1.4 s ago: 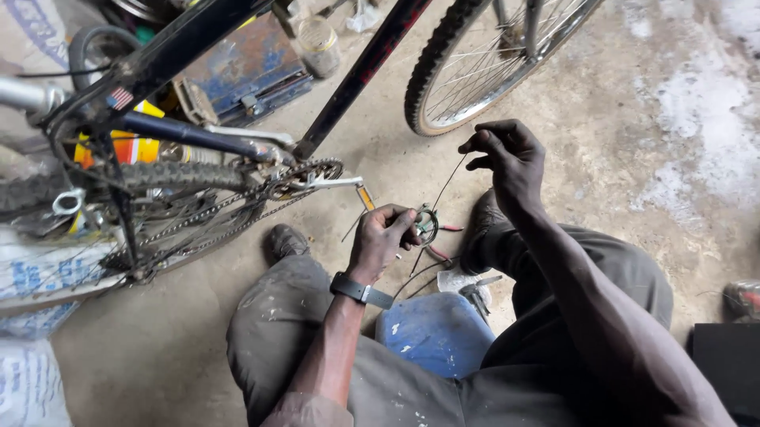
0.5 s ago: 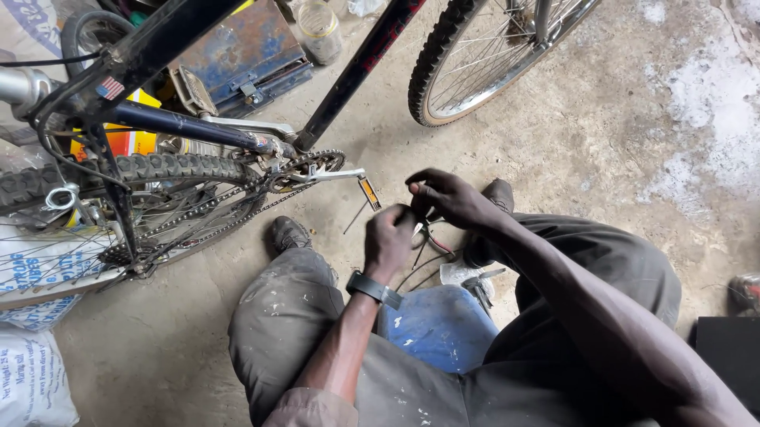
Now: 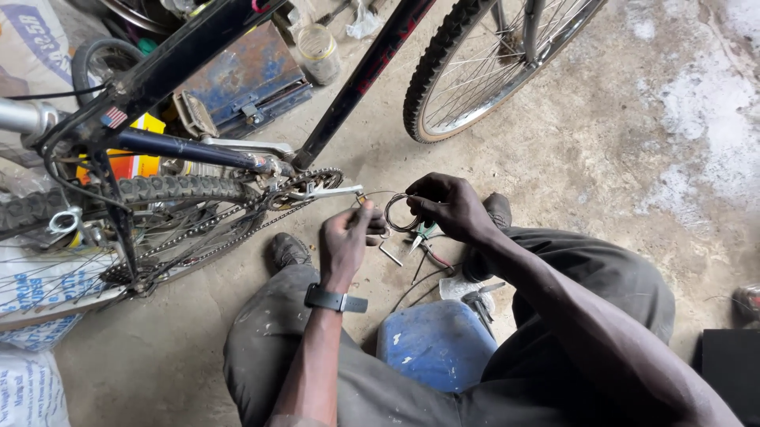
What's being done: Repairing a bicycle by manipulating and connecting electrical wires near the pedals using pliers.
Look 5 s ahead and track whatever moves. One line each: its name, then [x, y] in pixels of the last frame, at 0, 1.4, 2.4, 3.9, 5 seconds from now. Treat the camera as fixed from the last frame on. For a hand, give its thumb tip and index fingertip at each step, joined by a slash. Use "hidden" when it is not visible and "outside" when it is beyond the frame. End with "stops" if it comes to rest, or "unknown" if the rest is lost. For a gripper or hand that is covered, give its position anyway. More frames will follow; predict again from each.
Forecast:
coiled metal cable: [403, 212] [397, 200] [379, 209] [383, 228] [388, 209]
left hand: [369, 201]/[374, 215] [401, 215]/[400, 207] [365, 211]/[371, 205] [376, 210]/[384, 227] [376, 204]/[385, 211]
right hand: [408, 203]/[409, 195] [410, 190]/[410, 182] [403, 225]/[405, 230] [406, 242]/[408, 241] [407, 197]/[397, 182]

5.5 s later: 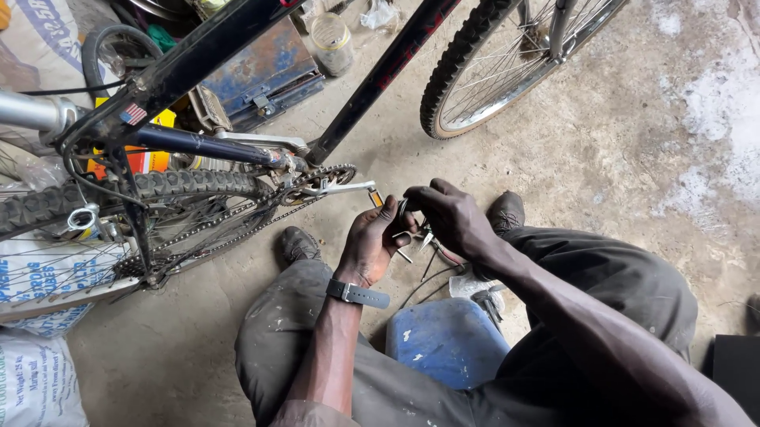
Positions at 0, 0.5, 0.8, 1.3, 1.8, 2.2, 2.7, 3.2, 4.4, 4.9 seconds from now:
coiled metal cable: [403, 209] [402, 202] [406, 204] [414, 208] [414, 216] [415, 214] [426, 212] [421, 202] [418, 213] [422, 220]
left hand: [394, 197]/[405, 212] [387, 194]/[398, 202] [384, 192]/[398, 197] [396, 198]/[410, 201] [397, 201]/[408, 212] [394, 196]/[406, 209] [405, 200]/[417, 207] [407, 204]/[416, 208] [405, 205]/[411, 210] [408, 212]/[414, 211]
right hand: [421, 201]/[404, 196] [435, 180]/[424, 154] [438, 168]/[430, 169] [432, 179]/[429, 182] [426, 201]/[423, 208] [432, 203]/[415, 207] [436, 191]/[431, 199] [429, 195]/[423, 199] [423, 205]/[425, 207] [424, 205]/[418, 203]

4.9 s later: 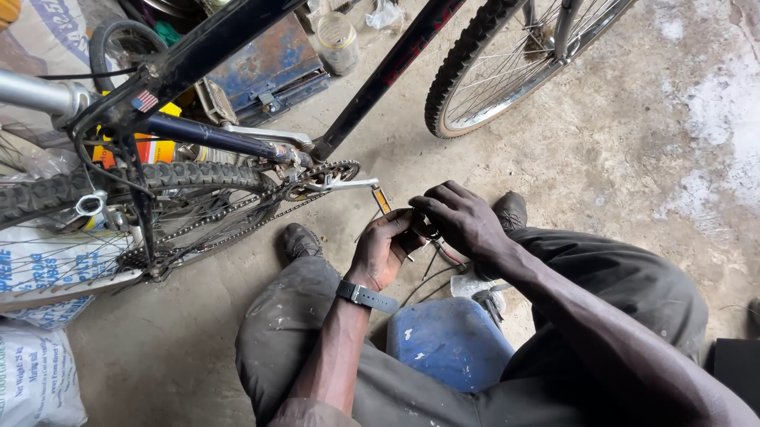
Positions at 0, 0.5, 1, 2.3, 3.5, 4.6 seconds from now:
coiled metal cable: [423, 223] [434, 223] [434, 236] [436, 236] [432, 230] [403, 201]
left hand: [408, 215]/[414, 214] [420, 217]/[425, 217] [423, 224]/[421, 214] [428, 230]/[416, 221] [420, 221]/[415, 223] [390, 202]/[375, 188]
right hand: [424, 208]/[419, 206] [436, 197]/[434, 192] [430, 214]/[430, 215] [429, 222]/[425, 203] [430, 212]/[422, 208] [416, 204]/[412, 189]

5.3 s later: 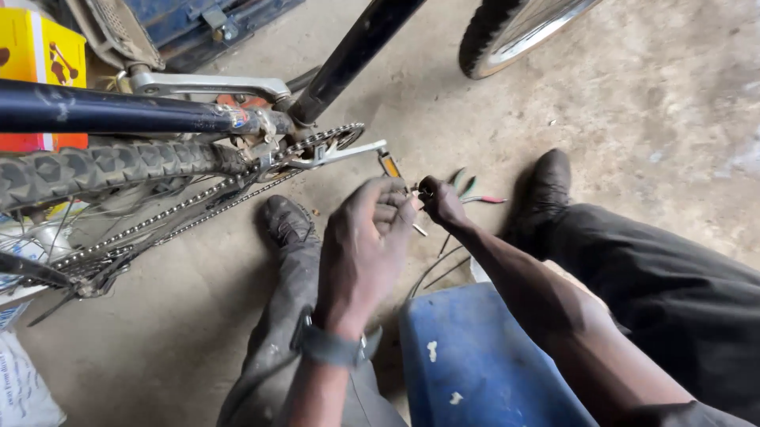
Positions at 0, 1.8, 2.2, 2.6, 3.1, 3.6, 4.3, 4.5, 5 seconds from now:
coiled metal cable: hidden [341, 179] [352, 188] [377, 192] [406, 198] [418, 188] stops
green-handled needle-nose pliers: [462, 187] [462, 187] [462, 187] [462, 187] [462, 187] [462, 187] [462, 206] [461, 212] [460, 204]
red-handled pliers: [477, 200] [477, 200] [477, 200] [477, 200] [477, 200] [456, 191] [451, 208] [448, 209] [446, 204]
silver hex key: [419, 229] hidden hidden hidden [461, 196] [440, 186] [464, 198] [461, 197] [454, 195]
left hand: [410, 207]/[403, 189] [339, 184]/[364, 207] [348, 196]/[373, 226] [377, 196]/[394, 224] [411, 196]/[422, 219] [425, 192]/[431, 219] stops
right hand: [421, 198]/[420, 192] [404, 218]/[407, 213] [379, 188]/[381, 178] [390, 224]/[396, 219] [462, 220]/[458, 218] [452, 203]/[456, 190] [462, 228]/[478, 205] [467, 233]/[476, 216] [452, 224]/[471, 215]

